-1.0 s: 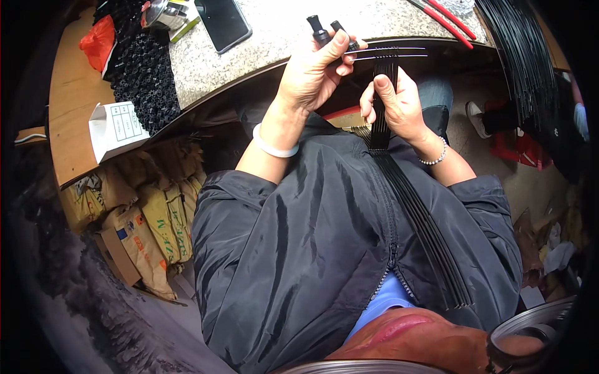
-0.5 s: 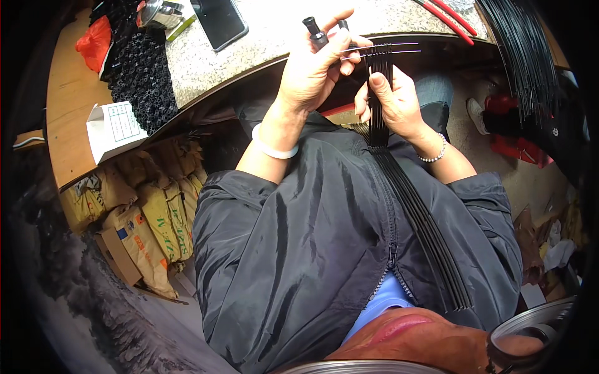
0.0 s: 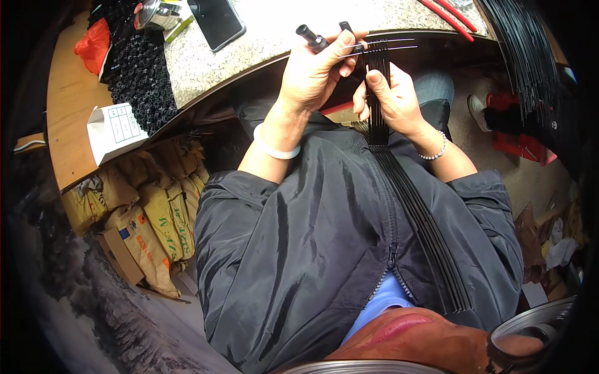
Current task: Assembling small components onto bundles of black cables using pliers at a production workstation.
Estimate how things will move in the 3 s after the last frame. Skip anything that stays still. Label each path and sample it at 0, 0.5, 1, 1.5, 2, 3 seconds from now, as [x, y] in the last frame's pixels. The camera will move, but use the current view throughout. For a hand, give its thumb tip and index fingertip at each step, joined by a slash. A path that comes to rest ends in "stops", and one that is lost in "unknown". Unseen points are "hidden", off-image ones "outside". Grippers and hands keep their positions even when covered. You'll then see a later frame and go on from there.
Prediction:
black tube component with wire: [312, 38] [309, 41] [298, 55] [310, 60] [312, 49] [301, 35]
left hand: [347, 34]/[362, 33] [347, 39]/[359, 34] [336, 46]/[353, 37] [361, 61]/[357, 36] [355, 57]/[356, 41] [338, 40]/[340, 31]
right hand: [372, 71]/[357, 74] [371, 72]/[361, 76] [368, 70]/[353, 72] [374, 72]/[354, 70] [381, 67]/[353, 76] [379, 54]/[362, 96]

